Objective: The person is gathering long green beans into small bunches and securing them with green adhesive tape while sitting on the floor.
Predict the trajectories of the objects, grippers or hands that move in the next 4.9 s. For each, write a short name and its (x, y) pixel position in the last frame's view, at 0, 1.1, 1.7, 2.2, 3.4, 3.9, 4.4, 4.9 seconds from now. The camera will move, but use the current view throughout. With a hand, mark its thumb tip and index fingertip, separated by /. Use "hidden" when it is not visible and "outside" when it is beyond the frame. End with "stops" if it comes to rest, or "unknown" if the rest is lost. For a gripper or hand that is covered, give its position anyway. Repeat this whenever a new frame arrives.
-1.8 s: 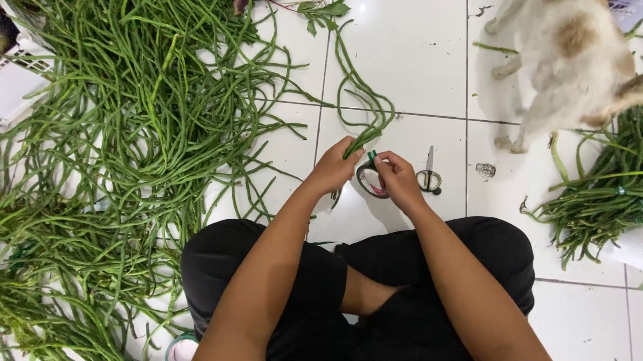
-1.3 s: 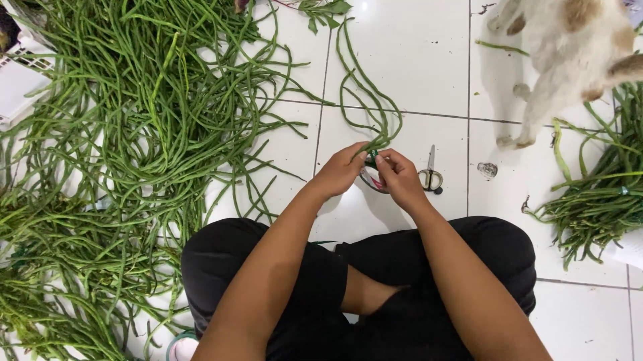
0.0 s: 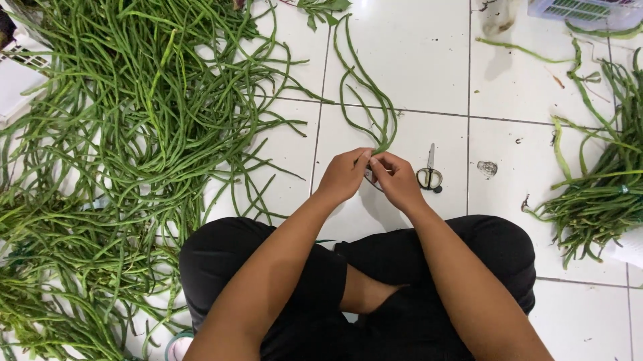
green adhesive tape roll: (373, 176) (365, 172) (357, 152) (352, 138) (379, 150) (367, 169) (362, 170) (360, 173)
left hand: (365, 153)/(373, 152) (360, 148)/(361, 152) (363, 158)/(363, 162) (363, 156)/(363, 152) (352, 151)/(354, 157) (355, 145)/(354, 154) (352, 153)/(351, 157) (358, 153)/(354, 150)
right hand: (375, 161)/(367, 168) (369, 166)/(362, 156) (370, 168)/(366, 160) (382, 161)/(382, 166) (383, 156)/(380, 166) (366, 172)/(364, 171) (367, 164)/(359, 173) (364, 165)/(353, 171)

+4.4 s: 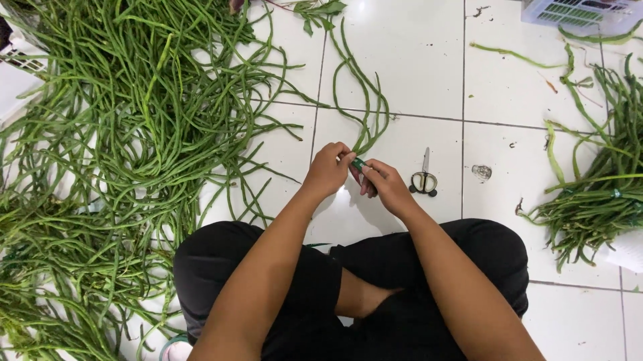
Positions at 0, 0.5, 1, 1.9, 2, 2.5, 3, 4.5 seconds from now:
small bunch of long green beans: (370, 122) (370, 123) (373, 125) (372, 124) (372, 123) (374, 128) (376, 128) (381, 143)
green adhesive tape roll: (361, 172) (359, 176) (364, 179) (359, 189) (358, 191) (354, 192) (353, 193) (357, 214)
small scissors: (424, 176) (424, 176) (424, 176) (424, 176) (424, 176) (425, 178) (409, 178) (393, 194)
left hand: (351, 156)/(350, 160) (357, 156)/(353, 153) (355, 160)/(354, 157) (356, 160)/(356, 157) (355, 160)/(356, 158) (358, 165)/(357, 161) (358, 166)/(359, 163) (363, 179)/(366, 184)
right hand: (365, 167)/(357, 176) (362, 168)/(352, 174) (367, 168)/(360, 173) (361, 188)/(360, 192) (362, 188)/(360, 193) (423, 184)/(432, 186) (414, 185)/(424, 179) (395, 202)/(393, 199)

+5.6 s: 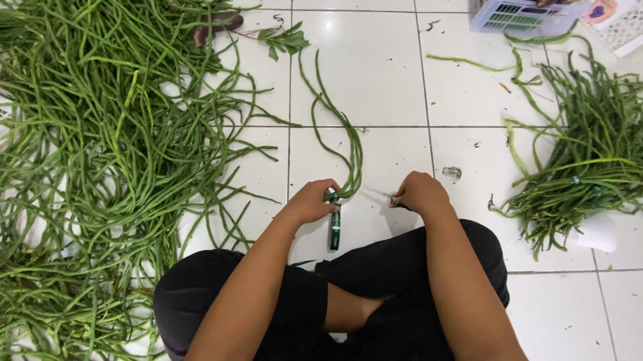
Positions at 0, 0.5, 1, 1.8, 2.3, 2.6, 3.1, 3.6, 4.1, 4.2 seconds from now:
small bunch of long green beans: (352, 155) (355, 147) (350, 151) (335, 150) (290, 171) (287, 162) (147, 194) outside hidden hidden
green adhesive tape roll: (335, 231) (342, 209) (351, 206) (351, 202) (352, 204) (351, 206) (351, 199) (357, 190) (350, 193) (349, 194)
left hand: (338, 210)/(337, 194) (340, 193)/(342, 180) (343, 186)/(340, 174) (323, 191)/(324, 199) (314, 180)/(316, 185) (299, 174)/(303, 174) (146, 203)/(174, 193) outside outside outside
right hand: (399, 205)/(397, 201) (362, 199)/(362, 187) (350, 196)/(344, 185) (352, 183)/(347, 182) (354, 184)/(349, 184) (354, 185)/(349, 185) (353, 176)/(352, 176) (360, 166)/(357, 163) (354, 168)/(352, 168) (352, 169)/(350, 169)

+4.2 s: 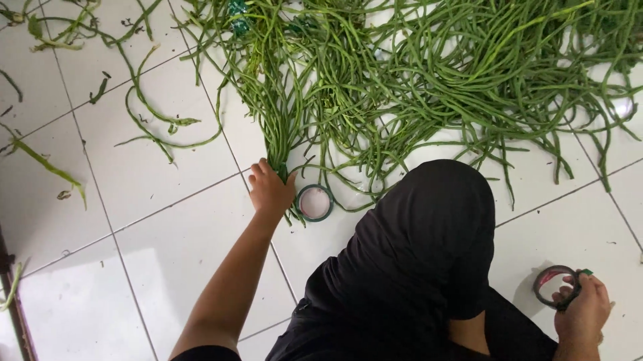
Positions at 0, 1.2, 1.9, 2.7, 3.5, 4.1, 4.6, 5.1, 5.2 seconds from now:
green adhesive tape roll: (557, 286) (555, 287) (563, 286) (577, 286) stops
small bunch of long green beans: hidden hidden hidden (641, 259) (642, 271) (607, 271) (601, 270) stops
left hand: (292, 175)/(263, 162) (277, 118)/(276, 109) (630, 91)/(638, 81) (583, 227)/(590, 231) (566, 271)/(579, 267) (464, 139)/(466, 122) (487, 114)/(485, 112) outside outside
right hand: (590, 278)/(585, 275) (583, 277)/(581, 274) (595, 289)/(589, 277) (609, 291)/(640, 289) (580, 283)/(613, 259) (576, 285)/(593, 256) (570, 282)/(585, 256) (572, 281)/(585, 253) (577, 281)/(584, 252)

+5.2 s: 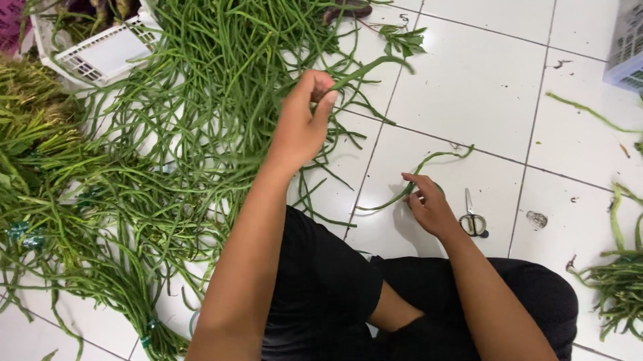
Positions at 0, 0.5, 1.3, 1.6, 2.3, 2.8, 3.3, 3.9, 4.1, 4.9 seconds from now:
small bunch of long green beans: (415, 175) (419, 172) (434, 168) (418, 204) (463, 164) (460, 167) (422, 167) (388, 184) stops
left hand: (333, 91)/(334, 89) (396, 125)/(398, 119) (407, 135)/(412, 120) (495, 105)/(503, 96) (439, 146)/(413, 111) (420, 199)/(428, 196) (427, 177)/(422, 173) (351, 130)/(359, 142) (352, 122)/(359, 122) (269, 145)/(250, 140)
right hand: (414, 197)/(401, 175) (414, 185)/(404, 173) (431, 177)/(432, 165) (423, 186)/(417, 177) (471, 162)/(466, 159) (473, 166)/(466, 162) (429, 180)/(423, 176) (406, 198)/(396, 197) (412, 195)/(401, 197) (409, 197)/(404, 202)

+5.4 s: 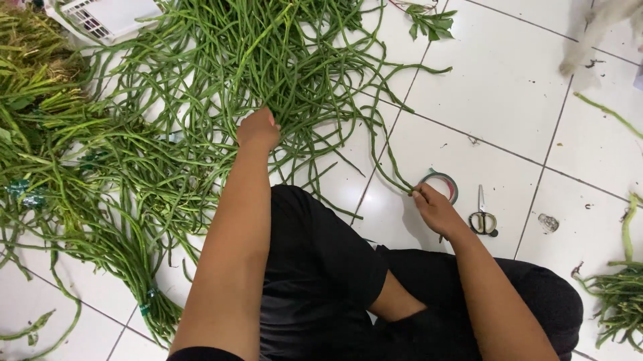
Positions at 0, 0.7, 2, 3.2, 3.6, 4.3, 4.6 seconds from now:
small bunch of long green beans: (395, 172) (409, 163) (410, 176) (437, 151) (410, 160) stops
left hand: (274, 125)/(269, 130) (385, 142)/(381, 140) (397, 151)/(408, 160) (418, 130)/(394, 103) (286, 122)/(257, 115) (280, 126)/(272, 127) (279, 115)/(276, 118)
right hand: (417, 194)/(411, 197) (426, 173)/(418, 184) (417, 183)/(405, 189) (452, 171)/(432, 178) (431, 178)/(418, 188) (427, 182)/(419, 194) (427, 183)/(418, 195)

